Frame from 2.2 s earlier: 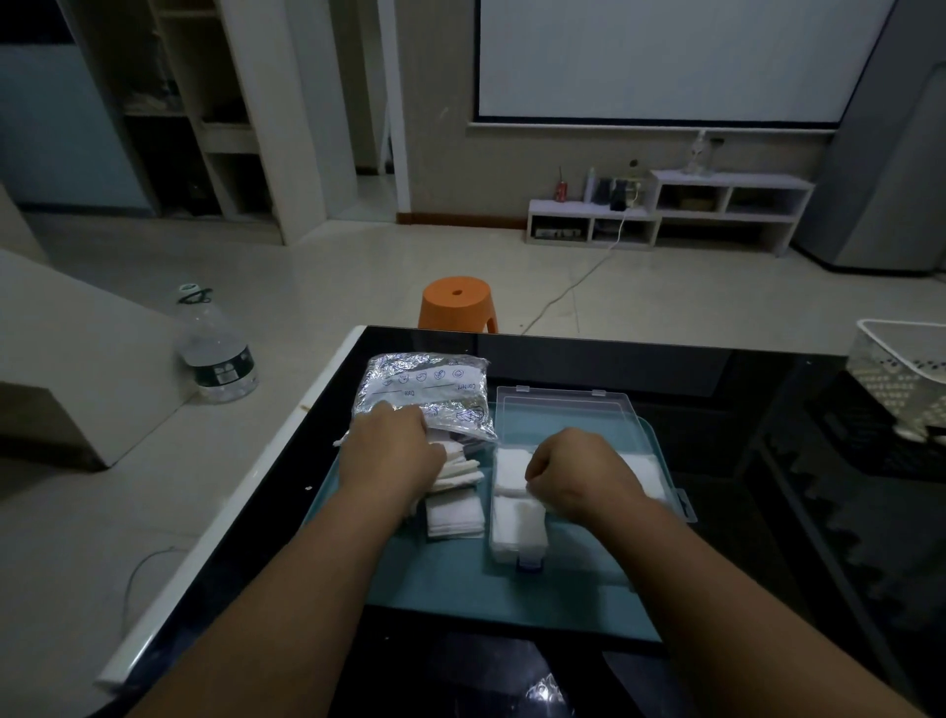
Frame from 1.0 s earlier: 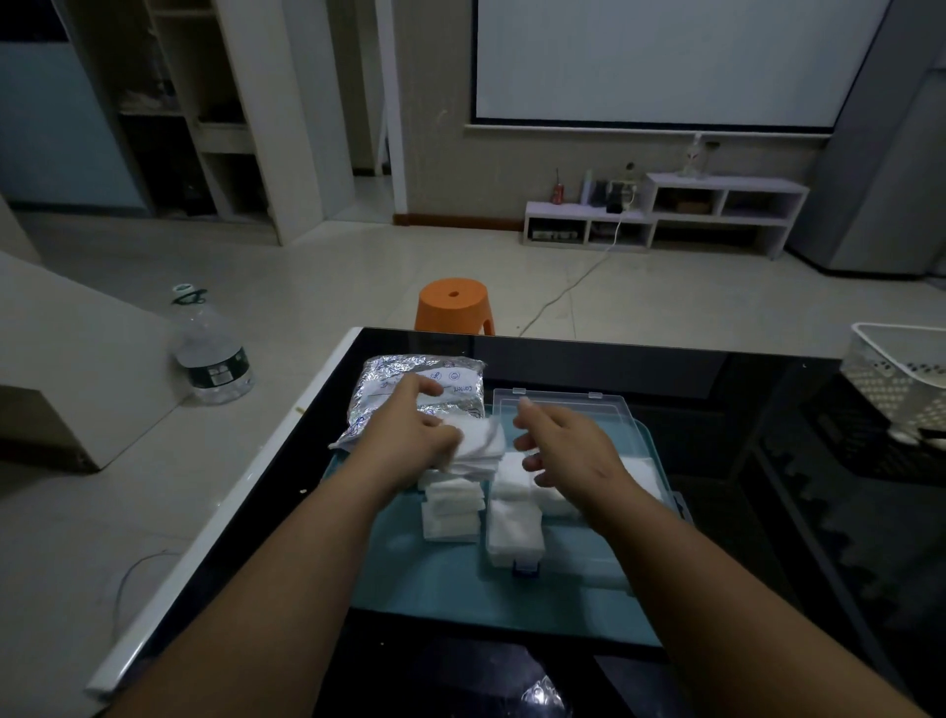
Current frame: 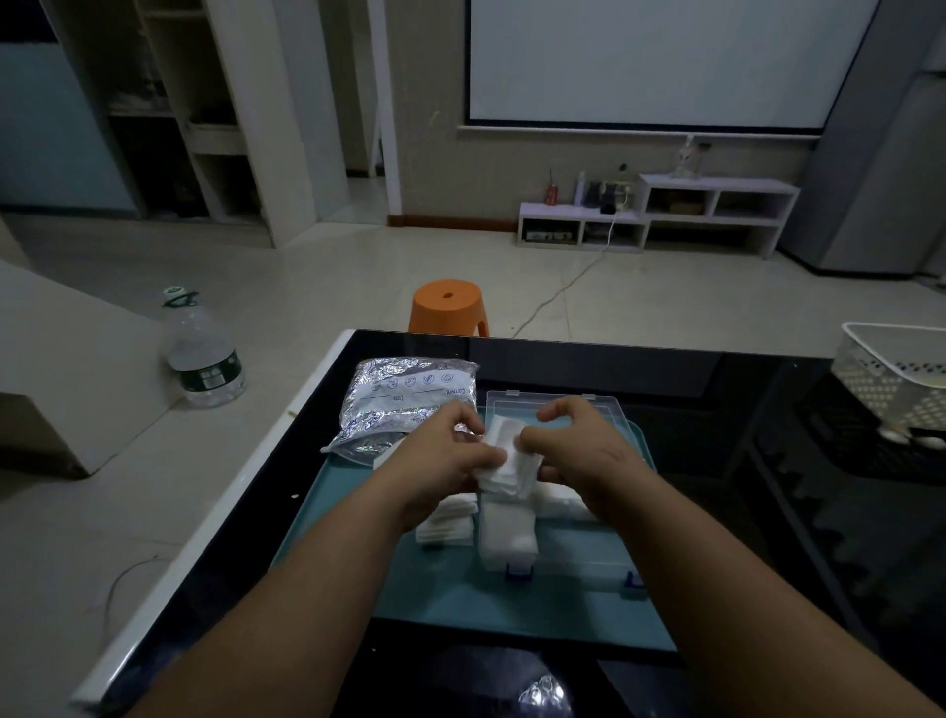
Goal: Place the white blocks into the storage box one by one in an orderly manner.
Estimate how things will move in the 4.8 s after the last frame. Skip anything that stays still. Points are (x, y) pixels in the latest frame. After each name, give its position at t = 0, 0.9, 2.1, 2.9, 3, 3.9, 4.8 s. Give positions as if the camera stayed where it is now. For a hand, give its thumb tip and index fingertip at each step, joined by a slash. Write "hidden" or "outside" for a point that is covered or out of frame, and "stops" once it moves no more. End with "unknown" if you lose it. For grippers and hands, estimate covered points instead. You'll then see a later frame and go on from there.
stack of white cotton pads: (508, 456) (561, 518) (560, 538) (560, 537) (560, 537) (549, 528) (554, 525)
left hand: (499, 459)/(483, 436) (550, 501)/(534, 487) (554, 547)/(544, 511) (547, 534)/(546, 510) (546, 539)/(544, 510) (527, 499)/(540, 490) (453, 530)/(438, 507)
right hand: (513, 442)/(529, 414) (567, 496)/(570, 498) (581, 533)/(566, 520) (572, 541)/(571, 522) (575, 538)/(565, 512) (566, 514)/(551, 502) (517, 464)/(509, 462)

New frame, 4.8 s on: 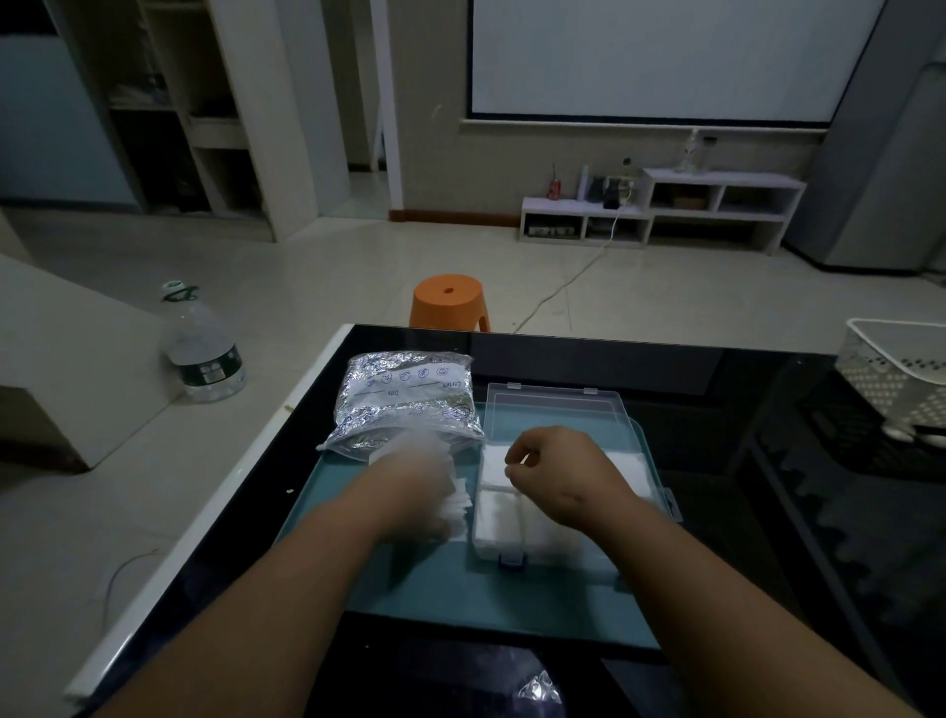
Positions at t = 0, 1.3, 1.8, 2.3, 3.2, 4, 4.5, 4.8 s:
stack of white cotton pads: (448, 508) (499, 433) (500, 429) (504, 427) (541, 439) (621, 516) (611, 532) (606, 532)
left hand: (449, 526)/(434, 503) (493, 430)/(492, 419) (488, 418)/(492, 416) (487, 429)/(479, 400) (532, 438)/(508, 426) (584, 491)/(586, 489) (587, 526)/(573, 516) (582, 506)/(579, 499)
right hand: (513, 460)/(505, 458) (517, 421)/(512, 416) (519, 440)/(518, 424) (536, 413)/(526, 419) (550, 430)/(564, 420) (607, 514)/(609, 515) (600, 534)/(597, 524) (608, 528)/(600, 519)

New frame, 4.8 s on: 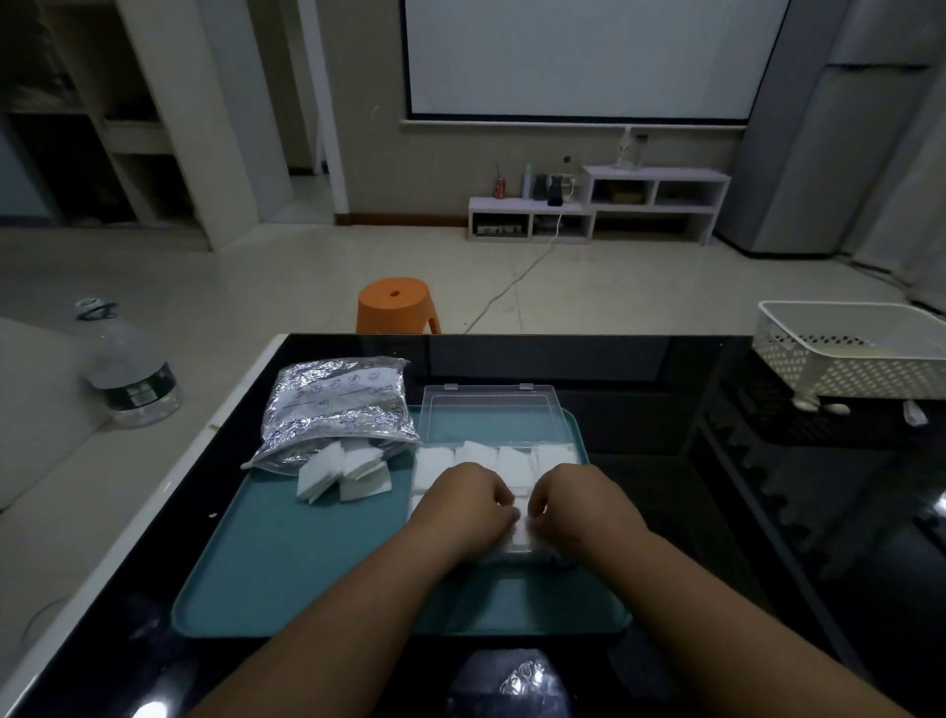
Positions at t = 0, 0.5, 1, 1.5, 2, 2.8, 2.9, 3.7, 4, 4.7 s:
stack of white cotton pads: (522, 526) (501, 524) stops
stack of white cotton pads: (346, 469) (346, 469) (370, 467) (373, 455) (400, 430) (430, 432) (428, 437) (436, 431) (432, 436) (444, 431)
left hand: (514, 500)/(513, 494) (410, 451)/(412, 436) (355, 461)/(355, 443) (338, 453)/(350, 437) (398, 429)/(402, 420) (406, 437)/(415, 441) (409, 442)/(418, 444) (403, 449)/(407, 404) (416, 438)/(414, 400) (435, 428)/(422, 392)
right hand: (540, 520)/(534, 512) (482, 461)/(477, 462) (457, 457)/(453, 460) (444, 453)/(440, 456) (416, 416)/(435, 414) (461, 388)/(461, 386) (449, 398)/(445, 399) (450, 412)/(449, 405) (432, 426)/(442, 419) (458, 429)/(468, 414)

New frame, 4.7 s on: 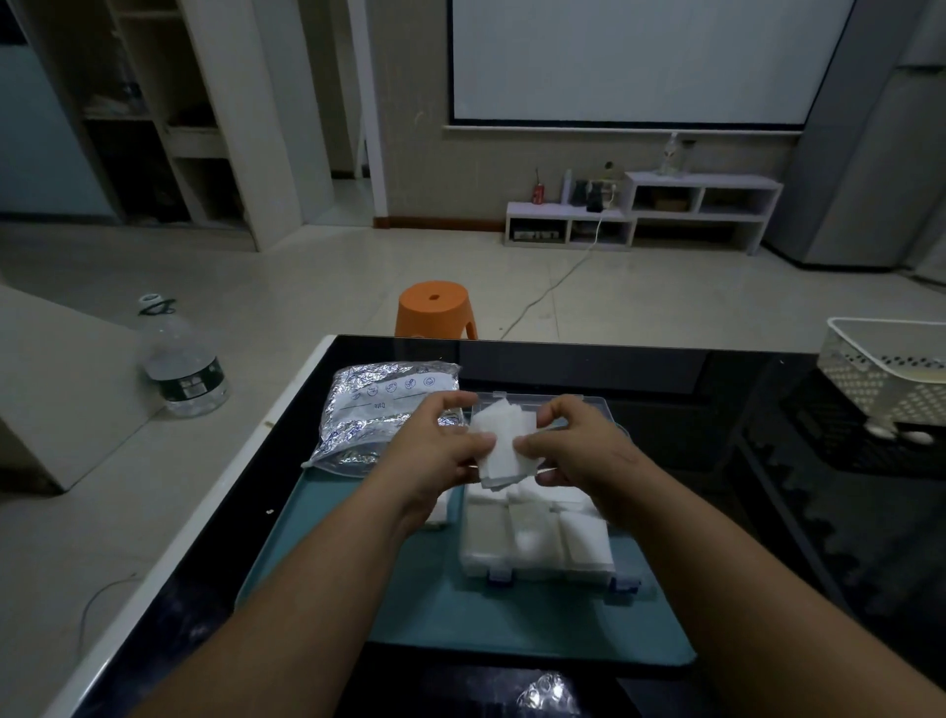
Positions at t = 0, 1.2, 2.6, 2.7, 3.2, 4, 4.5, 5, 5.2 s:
stack of white cotton pads: (504, 443) (625, 514) (631, 552) (631, 552) (627, 546) hidden hidden hidden hidden
thin stack of white cotton pads: (436, 509) (436, 509) (436, 509) (436, 509) (436, 509) (440, 492) (439, 486) (447, 457) (462, 456)
left hand: (495, 439)/(481, 401) (601, 502)/(592, 492) (621, 529)/(611, 533) (619, 530)/(613, 530) (609, 519)/(609, 506) (428, 486)/(411, 465) (447, 480)/(429, 462) (444, 452)/(444, 431) (439, 451)/(447, 424)
right hand: (518, 441)/(528, 426) (633, 510)/(636, 502) (636, 524)/(630, 525) (633, 527)/(630, 527) (642, 518)/(628, 516) (526, 470)/(513, 473) (506, 463)/(497, 463) (513, 460)/(509, 451) (513, 449)/(513, 443)

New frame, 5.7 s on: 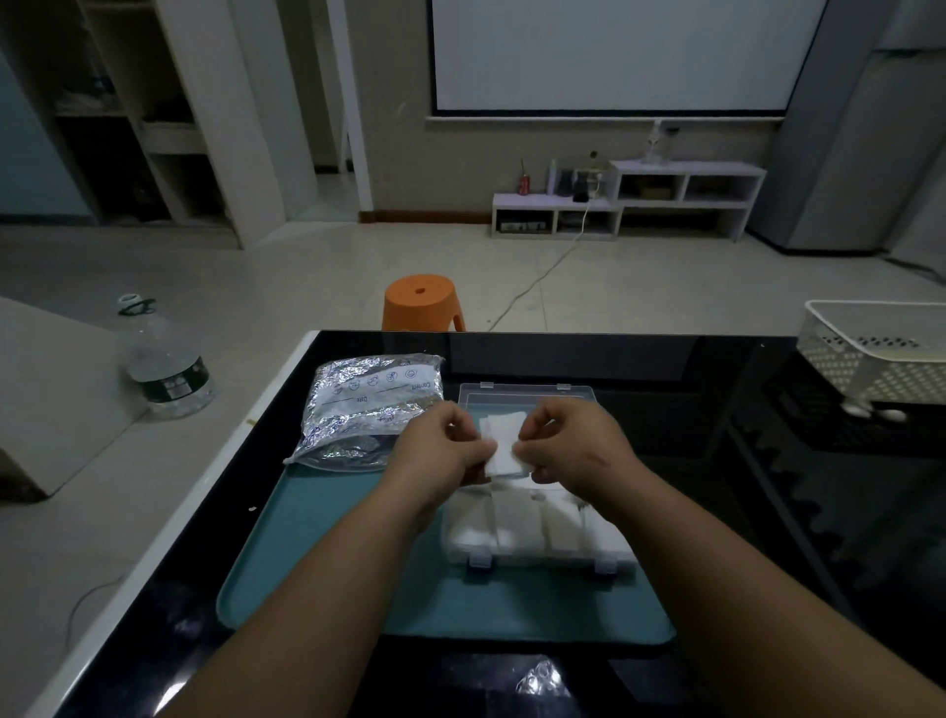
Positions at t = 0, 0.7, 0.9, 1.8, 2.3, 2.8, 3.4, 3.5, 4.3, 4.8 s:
thin stack of white cotton pads: (504, 444) (558, 513) stops
silver foil packaging bag: (370, 409) (370, 409) (370, 409) (370, 409) (379, 408) (368, 404) (367, 368) (365, 372) (352, 397) (380, 411)
left hand: (490, 450)/(472, 439) (550, 501)/(552, 492) (549, 505)/(551, 496) (432, 439)/(440, 431) (339, 415)/(332, 431) (301, 435)/(290, 408) (269, 415)/(285, 399) (282, 408)/(288, 395) (298, 404)/(300, 414) (353, 401)/(358, 400)
right hand: (515, 448)/(520, 439) (570, 521)/(574, 515) (579, 525)/(579, 513) (512, 457)/(498, 453) (436, 435)/(430, 401) (426, 417)/(427, 408) (432, 416)/(432, 409) (428, 402)/(437, 412) (416, 428)/(415, 421) (502, 422)/(497, 420)

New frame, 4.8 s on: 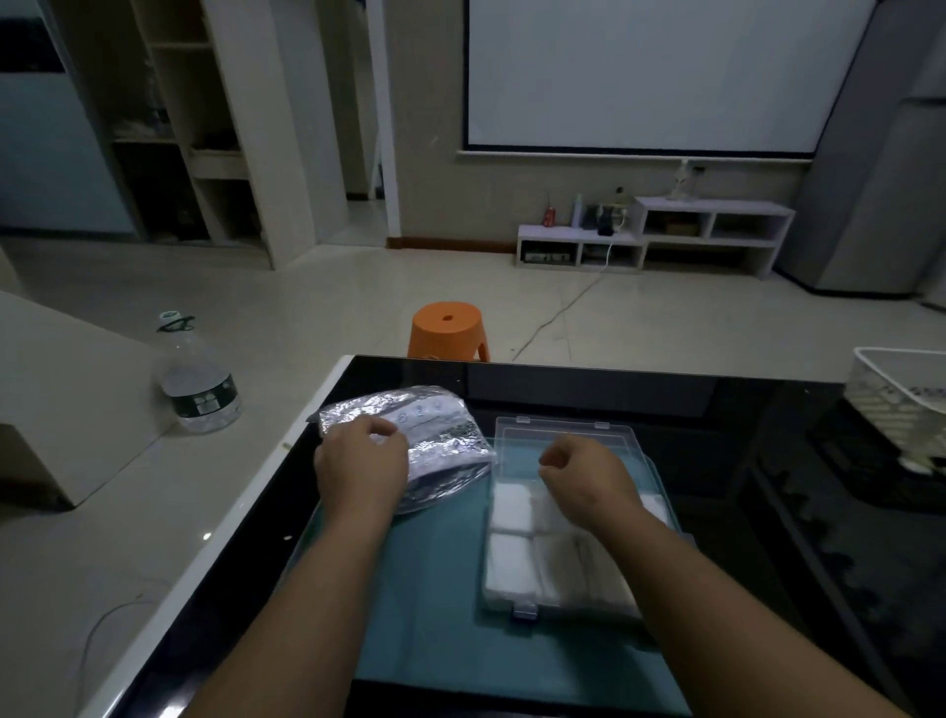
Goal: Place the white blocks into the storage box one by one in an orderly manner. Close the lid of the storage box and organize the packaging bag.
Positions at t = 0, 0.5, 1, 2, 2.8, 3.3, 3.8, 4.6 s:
silver foil packaging bag: (418, 443) (395, 441) (359, 447) (353, 442) stops
clear plastic storage box with hinged lid: (581, 537) (580, 538) (560, 540) (513, 518) (506, 512) (512, 497) stops
left hand: (397, 433)/(401, 432) (460, 501)/(440, 473) (446, 474)/(441, 475) (411, 391)/(430, 408) (441, 512)/(449, 467) (446, 504)/(453, 468) (445, 490)/(452, 462) (442, 506)/(447, 467)
right hand: (545, 461)/(538, 458) (643, 493)/(640, 494) (600, 484)/(609, 504) (605, 420)/(575, 430) (577, 516)/(551, 462) (587, 511)/(568, 473) (613, 480)/(604, 493) (585, 511)/(597, 503)

